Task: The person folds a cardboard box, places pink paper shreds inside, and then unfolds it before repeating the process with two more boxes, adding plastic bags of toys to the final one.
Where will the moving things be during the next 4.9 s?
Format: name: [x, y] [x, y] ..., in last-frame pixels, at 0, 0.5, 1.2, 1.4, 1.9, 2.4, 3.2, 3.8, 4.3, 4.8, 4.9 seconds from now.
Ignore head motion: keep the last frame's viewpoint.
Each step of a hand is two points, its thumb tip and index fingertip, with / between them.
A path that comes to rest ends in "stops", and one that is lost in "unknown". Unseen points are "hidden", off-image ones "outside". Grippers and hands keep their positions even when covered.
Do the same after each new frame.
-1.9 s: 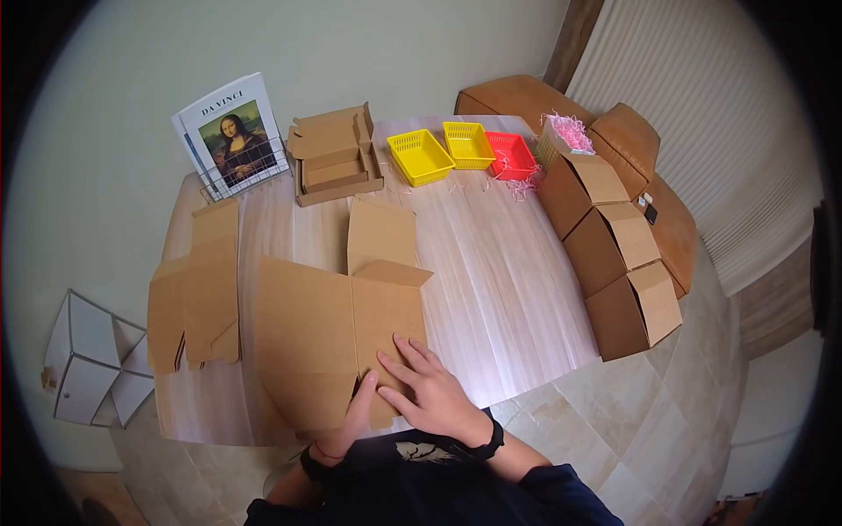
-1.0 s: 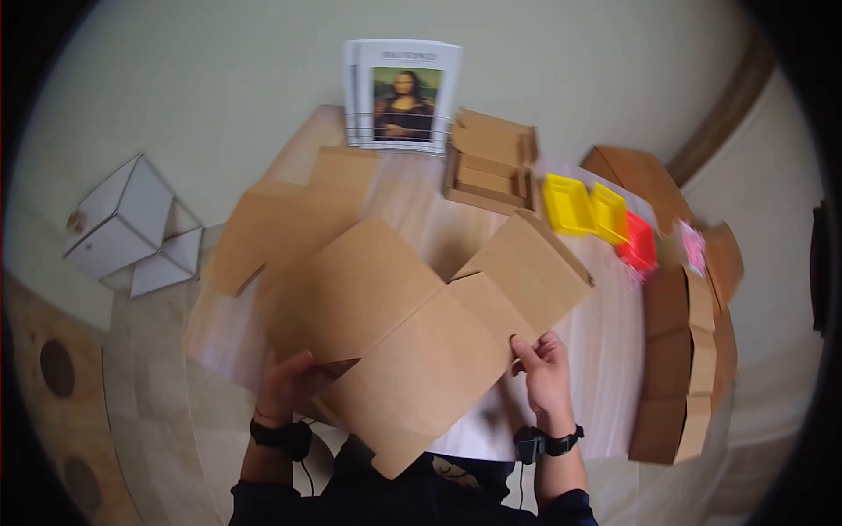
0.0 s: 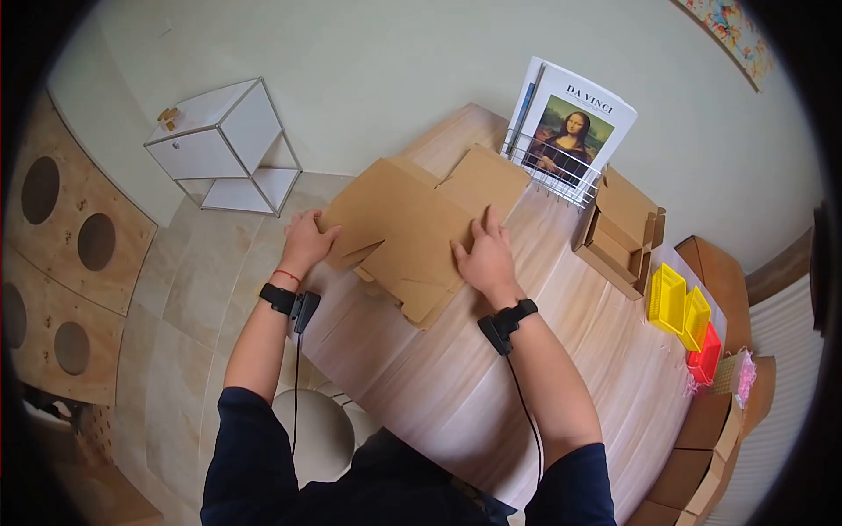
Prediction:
flat unfolded cardboard box: [410, 230] [413, 230] [453, 235] stops
brown cardboard box with lid: [664, 514] [664, 514] [664, 514] [664, 514] outside [642, 520] [559, 371] [550, 393] [544, 391] [556, 394] [560, 395]
left hand: [338, 230]/[317, 212] [341, 234]/[322, 214] [474, 247]/[469, 228] [606, 373]/[608, 358] outside outside/[664, 497] [521, 409]/[534, 374] [528, 448]/[560, 391] [521, 440]/[551, 389] [533, 427]/[569, 383] [550, 409]/[584, 355]
right hand: [458, 244]/[483, 213] [451, 250]/[479, 224] [675, 373]/[693, 360] [713, 505]/[718, 501] outside outside [600, 427]/[612, 406] [594, 440]/[606, 421] [550, 461]/[576, 423] [563, 465]/[596, 427] [565, 456]/[604, 417]

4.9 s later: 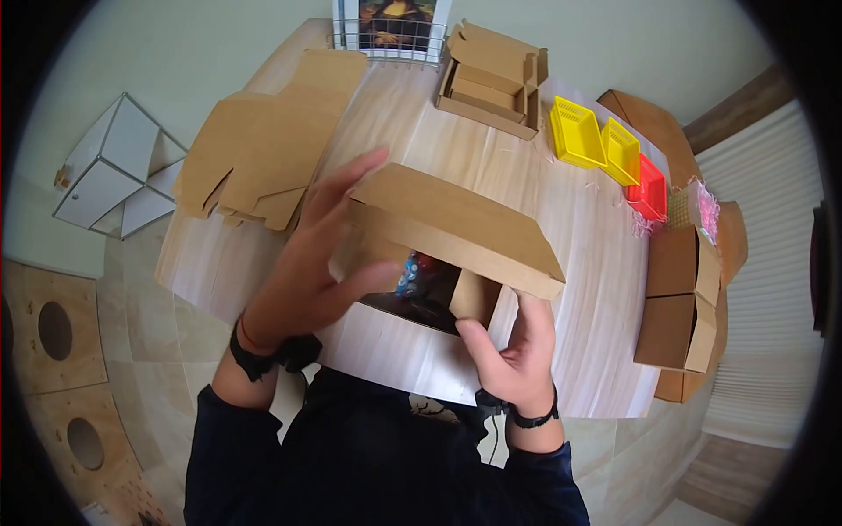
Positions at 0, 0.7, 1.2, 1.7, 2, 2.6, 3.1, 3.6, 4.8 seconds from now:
brown cardboard box with lid: [447, 256] [433, 257] [436, 254] [440, 273] [439, 251] [436, 251] [435, 252] [439, 246] [432, 238]
bunch of bagged red and blue toys: [410, 274] [410, 274] [410, 274] [410, 274] [408, 279] [411, 281] [412, 279] [423, 273] [377, 208]
left hand: [392, 268]/[398, 182] [384, 203]/[388, 157] [377, 237]/[354, 243] [421, 258]/[416, 229] [404, 292]/[408, 253] [384, 268]/[389, 259] [391, 263]/[397, 256] [391, 246]/[403, 243] [381, 221]/[388, 189]
right hand: [453, 328]/[483, 263] [514, 288]/[531, 228] [487, 293]/[509, 257] [480, 282]/[503, 261] [479, 291]/[483, 280] [482, 286]/[484, 283] [483, 287]/[486, 285] [478, 278]/[483, 277] [435, 266]/[436, 259]

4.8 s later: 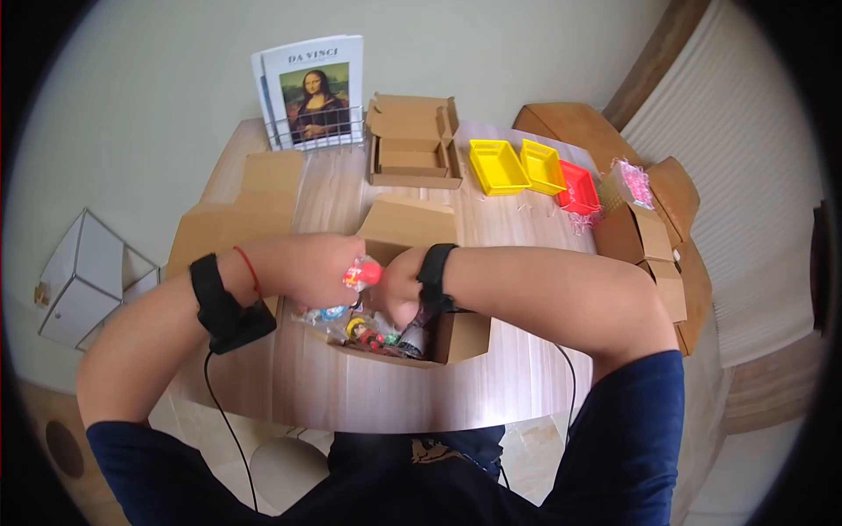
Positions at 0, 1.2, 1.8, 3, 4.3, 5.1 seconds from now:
bunch of bagged red and blue toys: [345, 287] [465, 181] [506, 152] hidden [490, 162] [490, 162]
bunch of bagged white and green toys: [382, 338] [382, 338] [382, 338] [382, 338] [407, 348] hidden
left hand: [351, 296]/[350, 269] [488, 177]/[473, 158] [512, 145]/[496, 131] [510, 169]/[490, 166] [383, 346]/[375, 343] [382, 354]/[384, 349]
right hand: [405, 321]/[405, 315] [473, 221]/[475, 208] [507, 169]/[513, 161] [514, 167]/[517, 167] [449, 318]/[447, 317] [445, 338]/[442, 332]

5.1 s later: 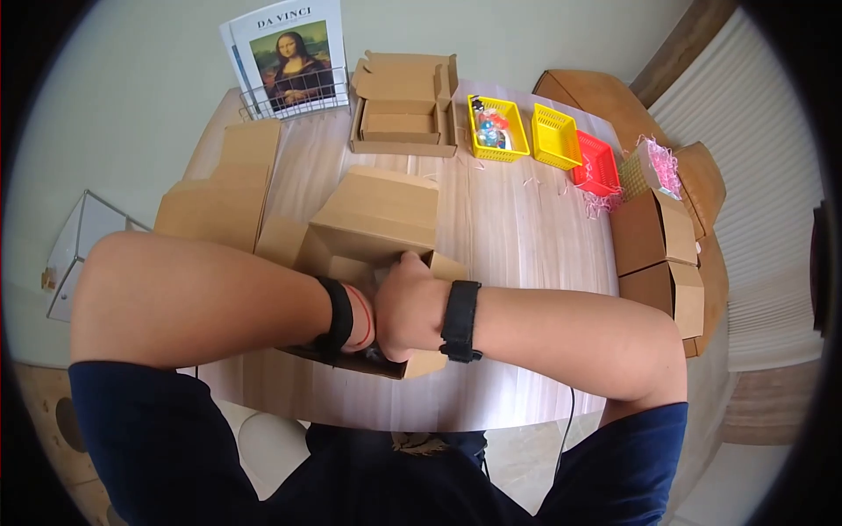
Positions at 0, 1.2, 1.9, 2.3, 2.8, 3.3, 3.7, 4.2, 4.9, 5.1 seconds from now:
brown cardboard box with lid: [362, 289] [367, 279] [381, 289] [381, 289] [381, 289] [381, 289] [381, 289] [381, 289] [381, 289] [381, 280]
bunch of bagged white and green toys: hidden [370, 328] [373, 292] [387, 239] [524, 84] [513, 125] [511, 136] [508, 130] stops
left hand: [350, 346]/[355, 339] [345, 339]/[375, 330] [379, 324]/[363, 292] [375, 271]/[379, 236] [520, 102]/[517, 88] [507, 130]/[513, 116] [506, 145]/[520, 119] [507, 134]/[491, 129] [387, 351]/[398, 316] [382, 356]/[395, 335]
right hand: [412, 340]/[412, 330] [419, 332]/[414, 322] [379, 323]/[378, 270] [377, 278]/[387, 211] [534, 90]/[529, 77] [519, 130]/[517, 122] [519, 154]/[520, 145] [530, 155]/[529, 142] [442, 295]/[446, 286] [432, 324]/[438, 313]

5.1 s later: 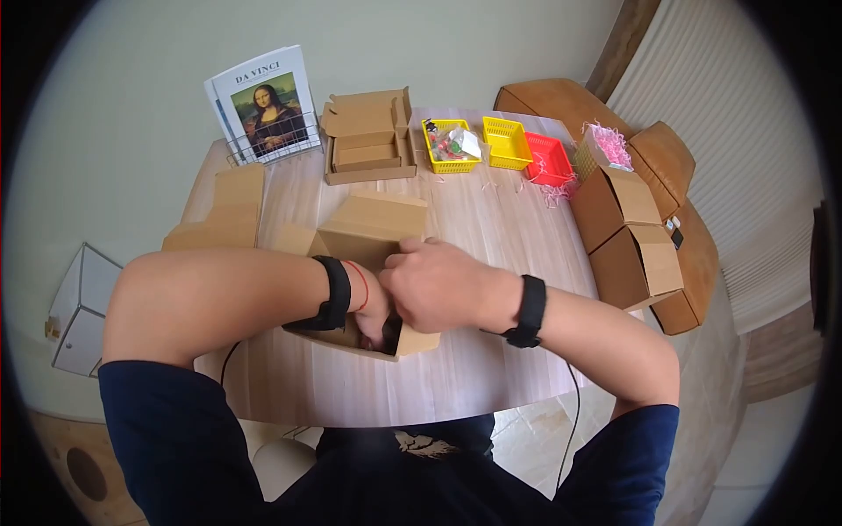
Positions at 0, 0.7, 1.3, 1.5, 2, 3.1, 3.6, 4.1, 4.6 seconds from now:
bunch of bagged purple and pink toys: [376, 338] [361, 338] [359, 335] [356, 338] [351, 335] [407, 203] [474, 95] [456, 117] [452, 129]
small pink and white toy figure: hidden hidden hidden hidden hidden [375, 247] [449, 133] hidden hidden
left hand: [372, 353]/[384, 337] [372, 343]/[376, 334] [352, 329]/[350, 327] [360, 336]/[359, 335] [368, 333]/[370, 333] [379, 224]/[397, 208] [455, 111]/[463, 101] [458, 116]/[452, 102] [461, 121]/[454, 102]
right hand: [405, 302]/[409, 293] [402, 302]/[414, 295] [397, 301]/[407, 296] [397, 302]/[403, 295] [395, 300]/[399, 287] [424, 185]/[385, 219] [479, 64]/[436, 102] [458, 100]/[459, 123] [465, 127]/[462, 130]

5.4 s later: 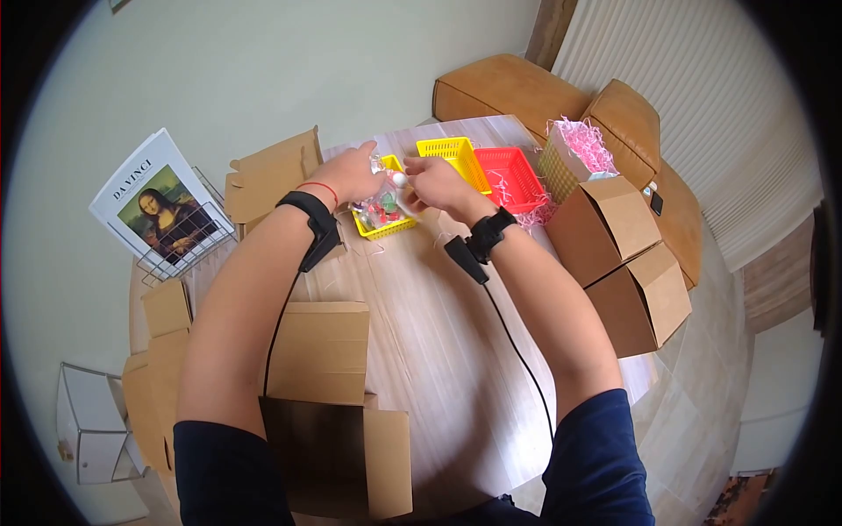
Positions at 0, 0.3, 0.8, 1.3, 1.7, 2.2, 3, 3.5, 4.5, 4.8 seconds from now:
bunch of bagged purple and pink toys: [383, 176] [382, 178] [374, 175] [366, 172] stops
small pink and white toy figure: [399, 179] [399, 179] hidden hidden hidden [472, 277] [471, 350] [471, 352] [478, 360] [475, 377]
small clear plastic bag: [421, 217] [421, 217] [421, 217] [430, 216] [405, 195] [459, 257] [471, 388] [459, 394] [470, 398] [458, 413]
left hand: [381, 171]/[371, 145] [382, 171]/[383, 146] [402, 189]/[408, 177] [415, 215]/[420, 212] [388, 197]/[382, 195] [419, 254]/[415, 243] [453, 342]/[442, 329] [454, 358]/[445, 339] [451, 358]/[444, 348] [451, 377]/[446, 354]
right hand: [403, 179]/[400, 170] [414, 213]/[413, 202] [424, 173]/[423, 162] [413, 181]/[415, 171] [412, 149]/[417, 141] [463, 225]/[451, 261] [466, 341]/[453, 352] [465, 342]/[444, 347] [469, 358]/[455, 359] [460, 374]/[443, 380]

